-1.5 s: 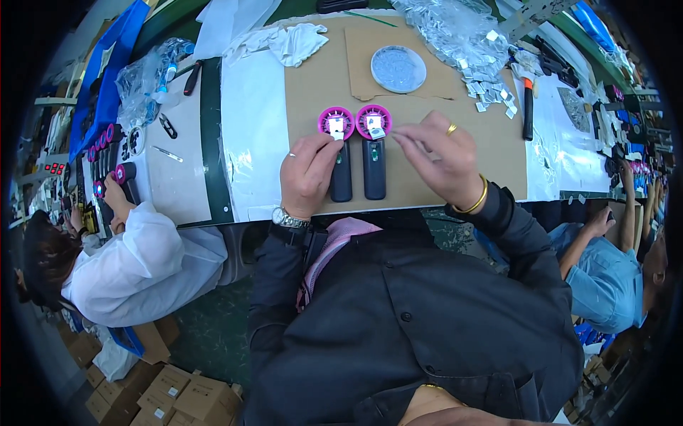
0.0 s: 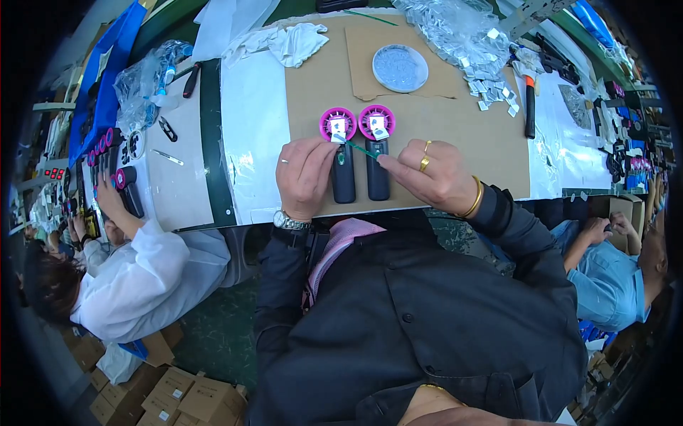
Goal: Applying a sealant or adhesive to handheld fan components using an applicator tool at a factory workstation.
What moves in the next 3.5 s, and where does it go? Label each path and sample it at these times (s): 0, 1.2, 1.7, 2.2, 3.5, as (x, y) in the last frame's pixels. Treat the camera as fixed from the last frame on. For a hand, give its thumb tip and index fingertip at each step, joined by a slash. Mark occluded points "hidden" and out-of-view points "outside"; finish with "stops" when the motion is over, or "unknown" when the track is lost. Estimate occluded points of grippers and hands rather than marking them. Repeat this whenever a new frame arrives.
green applicator stick: (361, 149) (437, 79) (420, 81) (436, 61) (364, 149)
right hand: (402, 170)/(387, 158) (446, 74)/(450, 75) (436, 76)/(436, 80) (454, 67)/(449, 70) (408, 169)/(396, 159)

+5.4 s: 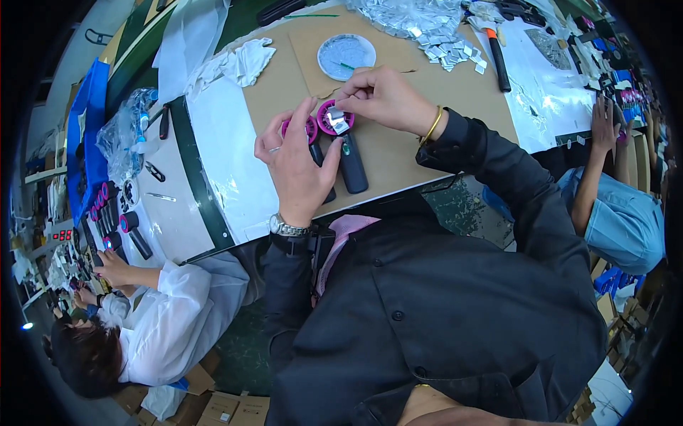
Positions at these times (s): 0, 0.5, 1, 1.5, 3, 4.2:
small silver square plate: hidden hidden hidden hidden (439, 67) (301, 126)
left hand: (337, 143)/(313, 100) (341, 138)/(314, 94) (343, 139)/(315, 94) (343, 138)/(316, 98) (296, 157)/(264, 134) (312, 150)/(274, 114)
right hand: (341, 107)/(340, 101) (338, 112)/(340, 107) (338, 111)/(341, 102) (338, 115)/(339, 104) (443, 67)/(451, 67) (301, 121)/(307, 112)

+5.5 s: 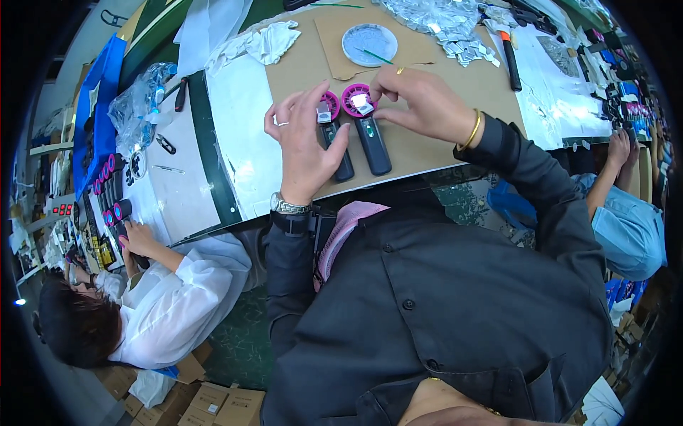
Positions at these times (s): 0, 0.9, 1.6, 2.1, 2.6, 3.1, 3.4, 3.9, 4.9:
left hand: (346, 128)/(325, 84) (360, 117)/(341, 70) (318, 135)/(293, 86) (325, 124)/(294, 85) (324, 123)/(297, 88) (325, 125)/(301, 91) (326, 126)/(305, 93) (327, 131)/(308, 101) (348, 120)/(328, 87)
right hand: (377, 110)/(378, 95) (362, 103)/(361, 94) (332, 122)/(330, 107) (330, 106)/(326, 97) (327, 104)/(325, 97) (330, 110)/(325, 99) (332, 113)/(329, 102) (334, 119)/(329, 107) (373, 102)/(376, 83)

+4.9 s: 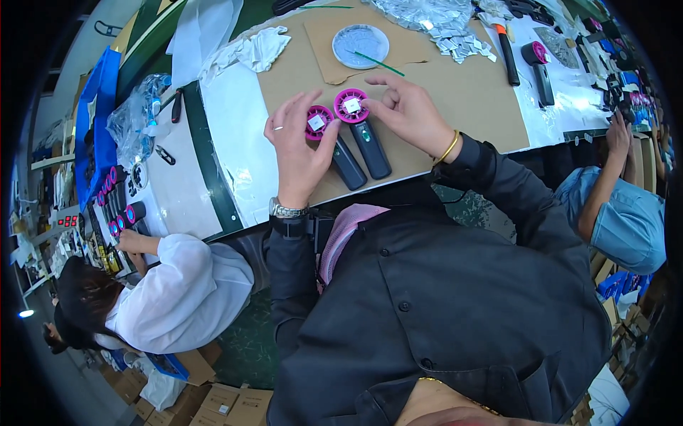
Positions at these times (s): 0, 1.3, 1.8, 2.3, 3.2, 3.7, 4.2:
green applicator stick: (379, 63) (379, 63) (379, 63) (378, 45) (362, 41) (365, 45) (393, 33)
left hand: (341, 124)/(319, 93) (314, 121)/(308, 106) (331, 123)/(306, 101) (318, 94)/(310, 90) (333, 61)/(323, 66) (331, 59)/(321, 64) (306, 85)/(300, 81)
right hand: (366, 105)/(369, 85) (366, 102)/(366, 85) (391, 77)/(395, 55) (400, 46)/(402, 43) (383, 44)/(382, 40) (387, 45)/(387, 46) (422, 38)/(415, 39)

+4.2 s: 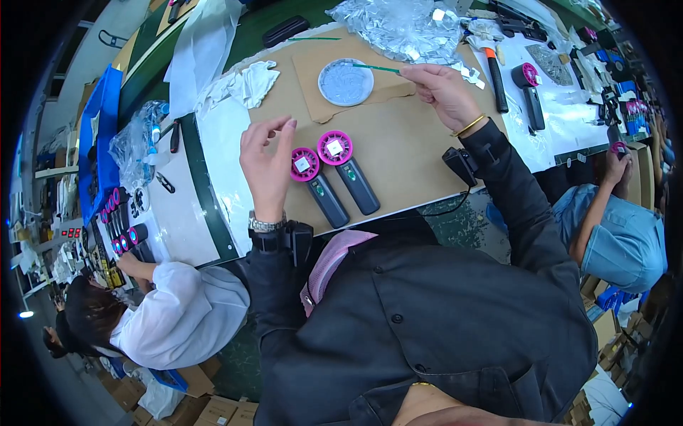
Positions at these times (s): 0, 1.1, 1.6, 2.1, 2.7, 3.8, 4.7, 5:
green applicator stick: (377, 68) (362, 157) (360, 158) (370, 144) (374, 97) (349, 81) (375, 83) (367, 86)
left hand: (292, 127)/(287, 122) (329, 166)/(313, 135) (332, 166)/(314, 130) (332, 166)/(311, 130) (310, 148)/(298, 127) (316, 91)/(306, 93) (264, 169)/(263, 165) (273, 174)/(272, 171)
right hand: (406, 71)/(399, 72) (403, 166)/(389, 159) (410, 179)/(389, 169) (400, 148)/(397, 142) (407, 101)/(399, 100) (371, 78)/(370, 78) (396, 83)/(395, 84) (391, 81)/(392, 84)

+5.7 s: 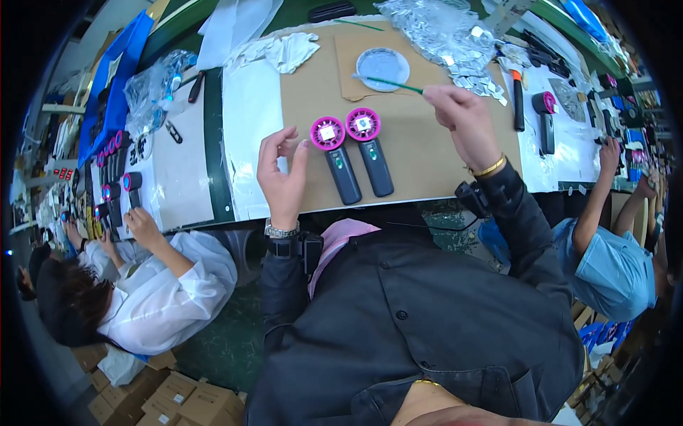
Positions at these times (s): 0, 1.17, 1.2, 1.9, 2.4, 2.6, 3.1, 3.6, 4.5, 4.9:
green applicator stick: (394, 84) (356, 149) (356, 149) (407, 75) (405, 84) stops
pink and black handheld fan: (338, 161) (337, 160) (337, 160) (338, 160) (338, 160) (338, 160) (337, 162) (265, 161) (239, 170) (239, 170)
pink and black handheld fan: (371, 152) (371, 152) (371, 152) (371, 152) (371, 152) (371, 152) (365, 154) (287, 154) (259, 158) (259, 158)
pink and black handheld fan: (546, 121) (546, 121) (546, 121) (546, 121) (546, 121) (546, 121) (546, 121) (546, 121) (547, 118) (510, 101)
left hand: (304, 145)/(293, 130) (324, 151)/(307, 114) (325, 151)/(307, 114) (310, 154)/(283, 128) (289, 183)/(309, 160) (256, 189)/(309, 157) (322, 178)/(337, 157) (269, 164)/(275, 148) (311, 165)/(309, 166) (334, 158)/(329, 154)
right hand: (429, 98)/(424, 96) (397, 172)/(380, 160) (395, 170)/(380, 158) (422, 85)/(419, 77) (430, 129)/(400, 132) (448, 130)/(402, 139) (396, 151)/(369, 152) (301, 136)/(293, 142) (539, 118)/(555, 118) (498, 119)/(520, 99)

